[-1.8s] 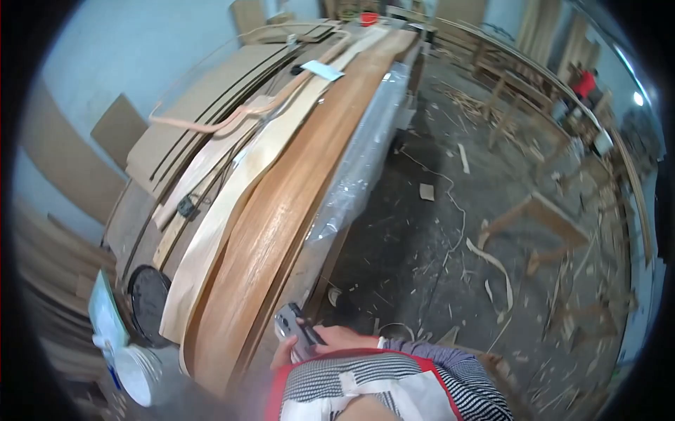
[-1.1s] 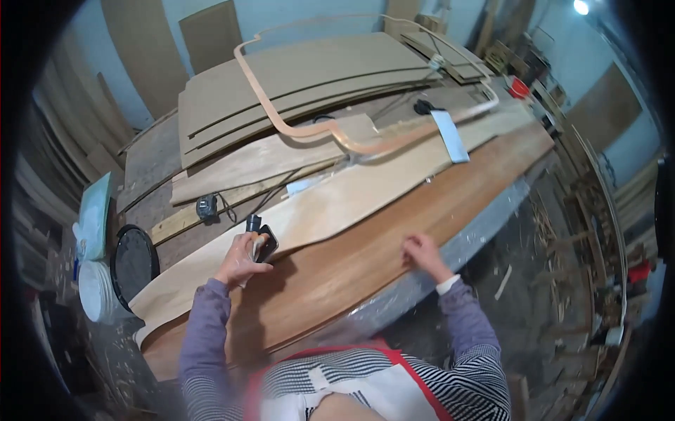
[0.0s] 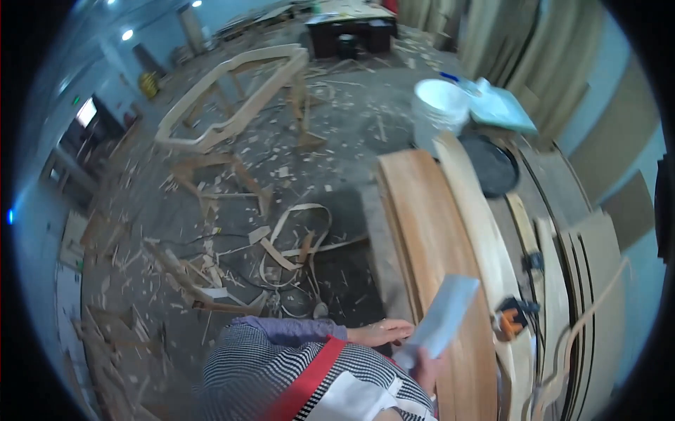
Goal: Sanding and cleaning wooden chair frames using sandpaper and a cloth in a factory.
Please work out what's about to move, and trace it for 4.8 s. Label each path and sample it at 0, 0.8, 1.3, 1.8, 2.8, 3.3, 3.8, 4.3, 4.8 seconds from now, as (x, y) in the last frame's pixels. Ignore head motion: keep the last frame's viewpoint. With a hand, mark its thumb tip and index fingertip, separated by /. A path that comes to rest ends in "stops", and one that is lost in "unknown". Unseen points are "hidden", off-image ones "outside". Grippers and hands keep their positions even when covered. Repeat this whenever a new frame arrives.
light blue sandpaper sheet: (440, 319) (232, 136) (237, 105) (234, 127) (221, 112) (224, 109) (225, 104) (226, 115) (228, 112)
left hand: (410, 336)/(418, 330) (252, 175)/(260, 171) (234, 159)/(240, 162) (211, 147)/(216, 147) (202, 146)/(204, 149) (222, 118)/(224, 119) (222, 115)/(226, 116) (219, 131)/(224, 132) (216, 135)/(222, 136)
right hand: (421, 350)/(433, 337) (232, 150)/(246, 136) (245, 114)/(238, 111) (238, 133)/(233, 138) (229, 117)/(221, 117) (228, 111)/(227, 115) (223, 112)/(223, 117) (221, 125)/(224, 125) (224, 123)/(226, 123)

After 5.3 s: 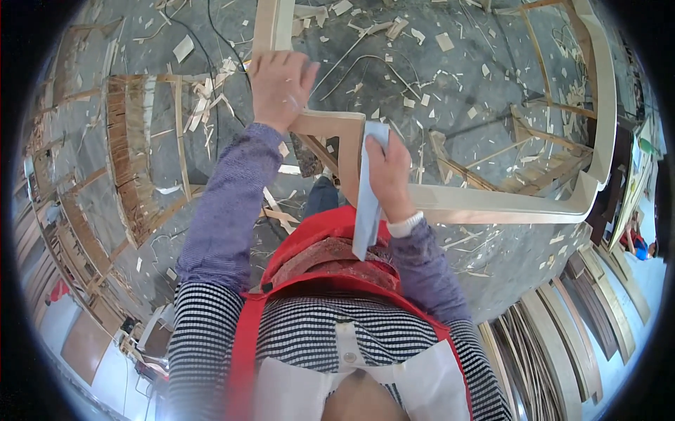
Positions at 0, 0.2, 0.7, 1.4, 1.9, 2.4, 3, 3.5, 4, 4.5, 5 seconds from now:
light blue sandpaper sheet: (369, 192) (371, 218) (363, 202) (364, 180) (385, 154) (362, 113) (337, 111) (402, 117) (400, 176) (395, 206) (391, 184)
left hand: (310, 65)/(302, 62) (318, 70)/(306, 70) (318, 71)/(304, 76) (319, 72)/(303, 77) (318, 68)/(305, 68) (256, 55)/(253, 55) (251, 58)/(261, 67) (252, 57)/(258, 65) stops
right hand: (369, 144)/(374, 144) (367, 160)/(372, 159) (366, 160)/(372, 160) (367, 136)/(372, 137) (373, 114)/(378, 109) (361, 121)/(361, 113) (341, 116)/(341, 110) (380, 117)/(375, 110) (373, 148)/(378, 143) (368, 167)/(371, 159) (387, 188)/(390, 172)

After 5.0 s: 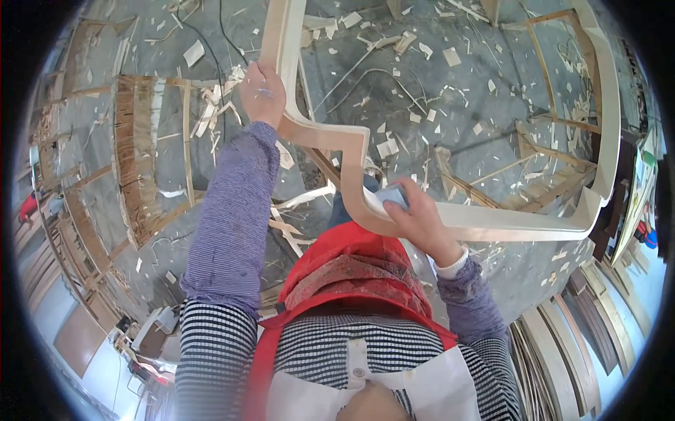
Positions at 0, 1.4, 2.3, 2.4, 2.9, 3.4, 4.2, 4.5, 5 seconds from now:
light blue sandpaper sheet: (394, 200) (324, 72) (302, 63) (300, 45) (302, 47) (318, 32) (299, 127) (292, 111) (293, 97)
left hand: (264, 63)/(264, 71) (273, 64)/(272, 80) (268, 65)/(271, 78) (267, 65)/(271, 78) (268, 65)/(271, 78) (268, 68)/(272, 81) (281, 83)/(282, 90) (282, 90)/(282, 95) (275, 100)/(276, 104)
right hand: (390, 204)/(394, 187) (294, 29)/(300, 26) (298, 10)/(304, 11) outside outside/(302, 0) outside (299, 79)/(305, 77) (308, 56)/(317, 58) (308, 51)/(314, 56)

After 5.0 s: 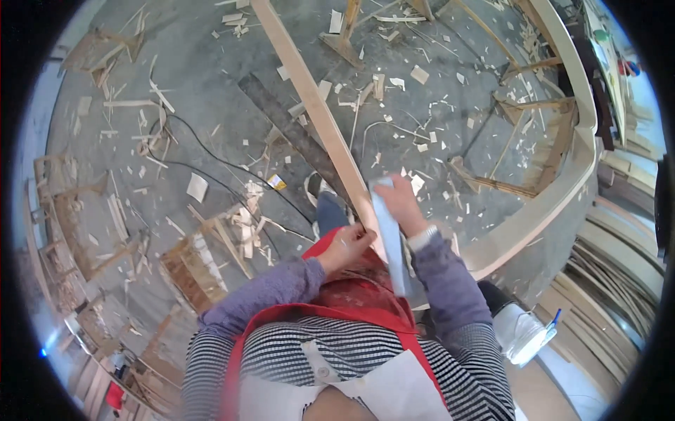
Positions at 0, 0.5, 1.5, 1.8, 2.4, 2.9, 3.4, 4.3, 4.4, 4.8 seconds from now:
light blue sandpaper sheet: (389, 234) (342, 167) (292, 41) (290, 29) (299, 36) (298, 45) (312, 65) (288, 56) (273, 15) outside
left hand: (372, 238)/(370, 239) (344, 185)/(347, 186) outside outside outside outside outside outside outside/(249, 5) outside
right hand: (377, 190)/(378, 188) (336, 109)/(343, 110) (288, 20)/(295, 21) (278, 13)/(282, 12) (282, 21)/(284, 23) (284, 27)/(287, 27) (307, 67)/(309, 64) (289, 31)/(295, 33) outside outside

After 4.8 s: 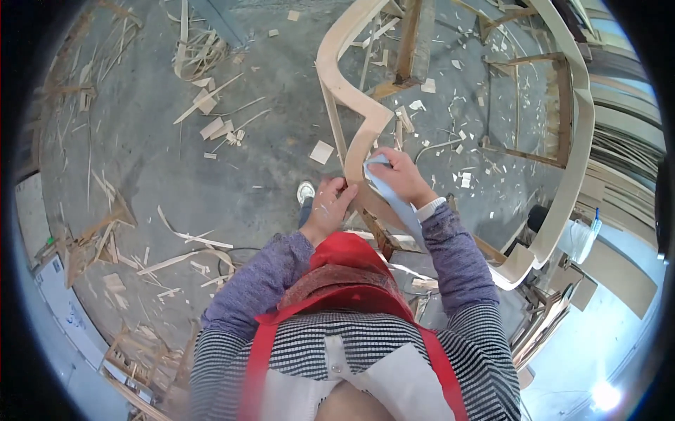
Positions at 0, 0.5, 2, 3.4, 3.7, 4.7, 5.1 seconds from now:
light blue sandpaper sheet: (392, 200) (384, 232) (387, 174) (361, 71) (363, 115) (329, 129) (309, 121)
left hand: (355, 190)/(352, 191) (350, 192)/(349, 196) (340, 182)/(336, 190) (327, 48)/(323, 53) (328, 48)/(324, 52) (332, 45)/(327, 53) (331, 55)/(323, 61)
right hand: (372, 170)/(372, 166) (369, 180)/(375, 177) (399, 128)/(397, 133) (355, 37)/(358, 42) (347, 86)/(354, 86) (344, 84)/(348, 94) (346, 83)/(354, 93)

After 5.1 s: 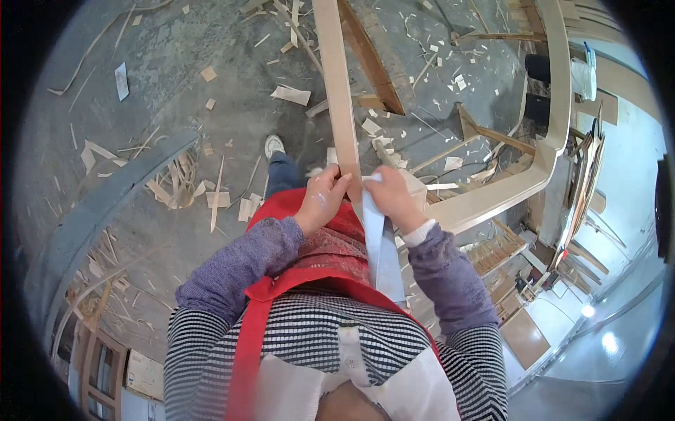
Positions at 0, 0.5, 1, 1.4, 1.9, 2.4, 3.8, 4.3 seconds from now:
light blue sandpaper sheet: (379, 237) (407, 183) (431, 195) (368, 103) (351, 91) (358, 152) (351, 58) (366, 187)
left hand: (349, 176)/(344, 181) (346, 175)/(347, 178) (341, 177)/(344, 179) (327, 148)/(331, 148) (325, 110)/(328, 118) (323, 109)/(326, 117) (323, 112)/(326, 122) (325, 103)/(331, 109)
right hand: (373, 181)/(381, 177) (398, 149)/(394, 143) (373, 199)/(374, 190) (355, 62)/(356, 61) (350, 88)/(358, 85) (354, 154)/(359, 149) (334, 5)/(343, 9) (366, 194)/(369, 192)

